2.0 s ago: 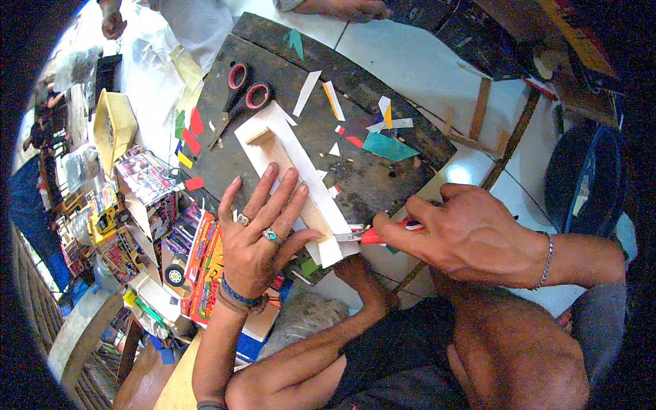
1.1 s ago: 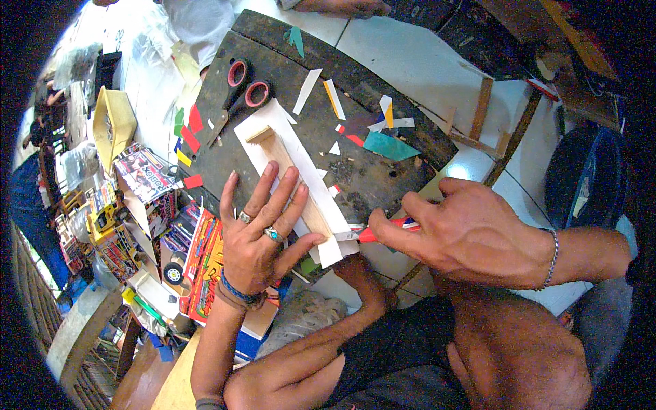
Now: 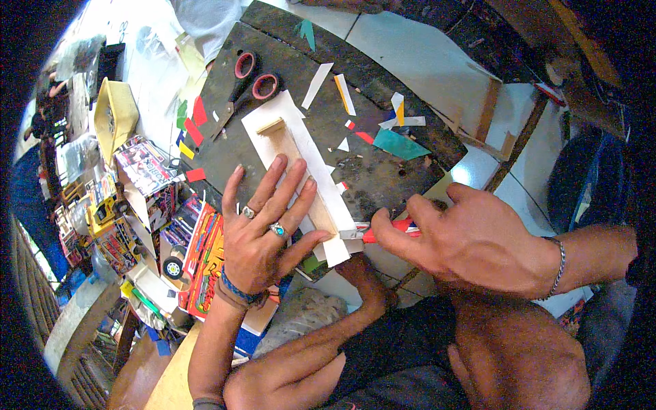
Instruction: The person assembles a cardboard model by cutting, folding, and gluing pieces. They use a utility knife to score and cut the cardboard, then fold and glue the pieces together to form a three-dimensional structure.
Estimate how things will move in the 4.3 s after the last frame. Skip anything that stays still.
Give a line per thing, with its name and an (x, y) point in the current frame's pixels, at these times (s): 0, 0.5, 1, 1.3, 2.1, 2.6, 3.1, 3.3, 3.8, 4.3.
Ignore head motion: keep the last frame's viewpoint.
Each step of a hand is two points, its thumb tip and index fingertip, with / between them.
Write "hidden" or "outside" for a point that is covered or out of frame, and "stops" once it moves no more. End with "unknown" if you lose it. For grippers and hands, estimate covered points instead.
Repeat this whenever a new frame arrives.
red utility knife: (387, 232) (387, 236) (399, 232) (411, 230) (375, 159) (360, 137) (356, 138) (353, 140) (342, 142) (359, 136)
wooden model piece with red-and-white paper: (302, 177) (300, 177) (303, 177) (304, 177) (315, 201) (314, 204) (315, 204) (315, 202) stops
left hand: (320, 234)/(315, 182) (321, 232)/(317, 182) (321, 232)/(318, 183) (322, 233)/(319, 184) (306, 198)/(291, 172) (302, 196)/(292, 171) (303, 194)/(292, 170) (302, 196)/(296, 170) (306, 194)/(301, 165) (308, 193)/(302, 165)
right hand: (424, 240)/(392, 220) (416, 249)/(403, 224) (436, 245)/(406, 221) (451, 247)/(415, 218) (419, 172)/(390, 137) (397, 151)/(370, 125) (396, 151)/(367, 125) (395, 150)/(372, 127) (375, 150)/(365, 130) (399, 145)/(371, 125)

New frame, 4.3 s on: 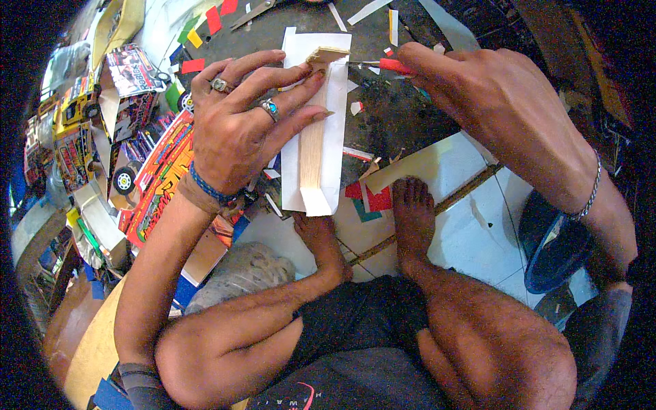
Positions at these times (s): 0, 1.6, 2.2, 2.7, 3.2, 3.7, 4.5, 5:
red utility knife: (395, 67) (494, 136) (492, 149) (459, 177) (438, 195) (454, 182) (451, 106) (427, 93)
wooden model piece with red-and-white paper: (313, 127) (312, 87) (332, 76) (332, 76) (332, 76) (332, 76) (370, 55) (371, 65)
left hand: (310, 116)/(318, 81) (249, 131)/(223, 111) (378, 173)/(391, 160) (417, 169)/(433, 149) (416, 180)/(430, 145) (410, 158)/(425, 138) (362, 112)/(363, 55) (366, 121)/(352, 83)
right hand: (430, 88)/(410, 62) (467, 143)/(471, 122) (456, 168)/(455, 140) (442, 169)/(431, 151) (451, 169)/(393, 140) (460, 153)/(415, 143) (454, 143)/(460, 85) (445, 143)/(436, 74)

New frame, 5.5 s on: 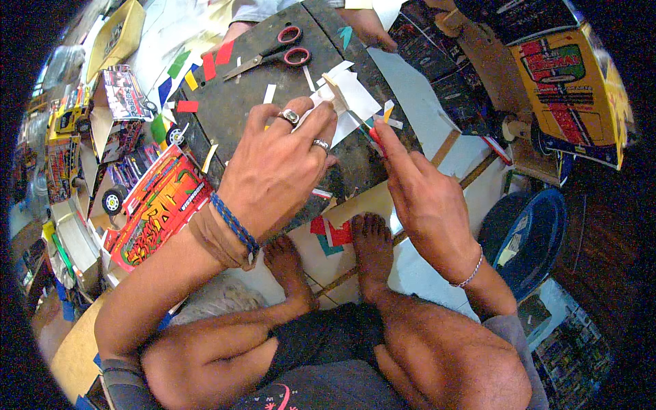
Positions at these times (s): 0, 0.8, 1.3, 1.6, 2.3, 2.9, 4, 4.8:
red utility knife: (375, 137) (375, 130) (382, 139) (388, 142) (327, 189) (318, 185) (312, 186) (334, 190)
wooden model piece with red-and-white paper: (333, 118) (342, 111) (345, 108) (345, 106) (305, 125) stops
left hand: (326, 161)/(323, 127) (325, 152)/(325, 122) (325, 151)/(324, 121) (327, 147)/(325, 123) (311, 101)/(301, 77) (271, 151)/(294, 124) (276, 162)/(300, 134) (276, 160)/(303, 131)
right hand: (396, 179)/(383, 121) (408, 178)/(384, 122) (408, 187)/(392, 130) (412, 191)/(398, 137) (362, 222)/(330, 177) (349, 217)/(320, 174) (353, 220)/(312, 176) (378, 228)/(346, 182)

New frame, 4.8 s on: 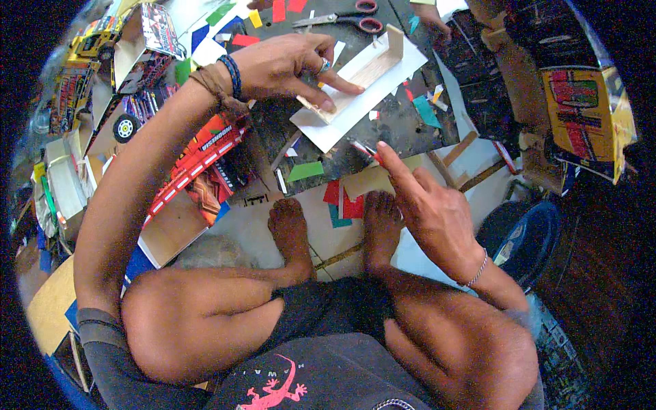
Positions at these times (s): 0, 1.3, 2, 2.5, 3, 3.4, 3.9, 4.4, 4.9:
red utility knife: (372, 155) (471, 128) stops
wooden model piece with red-and-white paper: (359, 86) (399, 115) (425, 128) (459, 187) (453, 188) (435, 167) (428, 153) (416, 141) (419, 168)
left hand: (325, 113)/(357, 92) (399, 32)/(384, 22) (355, 38)/outside (467, 171)/(447, 147) (478, 174)/(453, 152) (440, 164)/(431, 138) (421, 145)/(411, 130) (420, 118)/(407, 104) (427, 152)/(429, 120)
right hand: (405, 199)/(387, 148) (448, 58)/(465, 65) (479, 94)/(480, 83) (492, 146)/(488, 127) (492, 153)/(490, 142) (464, 151)/(471, 134) (448, 146)/(468, 115) (423, 159)/(404, 145) (411, 178)/(376, 166)

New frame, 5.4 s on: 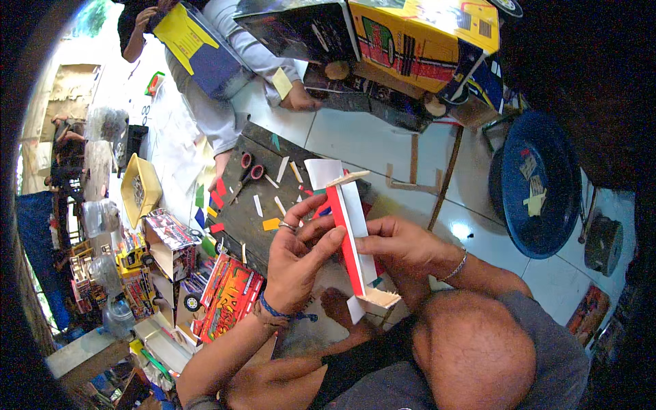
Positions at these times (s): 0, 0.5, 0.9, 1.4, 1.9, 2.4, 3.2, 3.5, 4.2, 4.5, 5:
wooden model piece with red-and-white paper: (350, 236) (353, 235) (356, 233) (357, 232) (356, 225) (348, 214) (350, 227) (348, 228) (347, 233) (359, 219) (363, 220)
left hand: (339, 232)/(324, 199) (338, 230)/(329, 209) (346, 235)/(347, 215) (361, 251)/(342, 211) (374, 270)/(343, 209) (325, 226)/(311, 184) (338, 234)/(330, 196) (337, 231)/(325, 199) (342, 232)/(316, 211) (347, 235)/(350, 230) (357, 253)/(356, 239)
right hand: (350, 243)/(338, 246) (353, 238)/(343, 244) (358, 235)/(345, 241) (359, 231)/(345, 238) (358, 229)/(341, 237) (350, 222)/(333, 225) (349, 238)/(337, 236) (349, 243)/(341, 238) (346, 199)/(339, 198) (361, 183)/(351, 180) (364, 183)/(356, 181)

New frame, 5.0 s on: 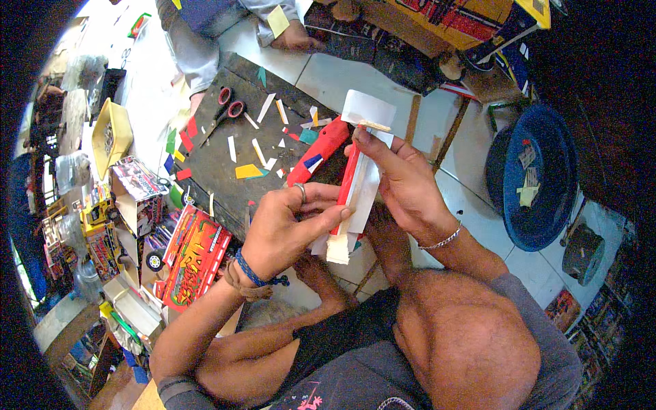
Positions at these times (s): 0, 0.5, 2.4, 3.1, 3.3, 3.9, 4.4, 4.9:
wooden model piece with red-and-white paper: (357, 176) (351, 162) (341, 153) (328, 174) (337, 182) stops
left hand: (345, 214)/(345, 197) (339, 203)/(336, 181) (341, 204)/(335, 192) (313, 165)/(316, 156) (324, 173)/(326, 163) (329, 182)/(332, 164) (316, 162)/(330, 159) (343, 170)/(341, 165)
right hand: (364, 132)/(352, 130) (334, 169)/(332, 148) (339, 164)/(337, 148) (363, 148)/(343, 154) (348, 176)/(335, 183) (348, 195)/(348, 190) (347, 189)/(354, 188) (343, 192)/(352, 185)

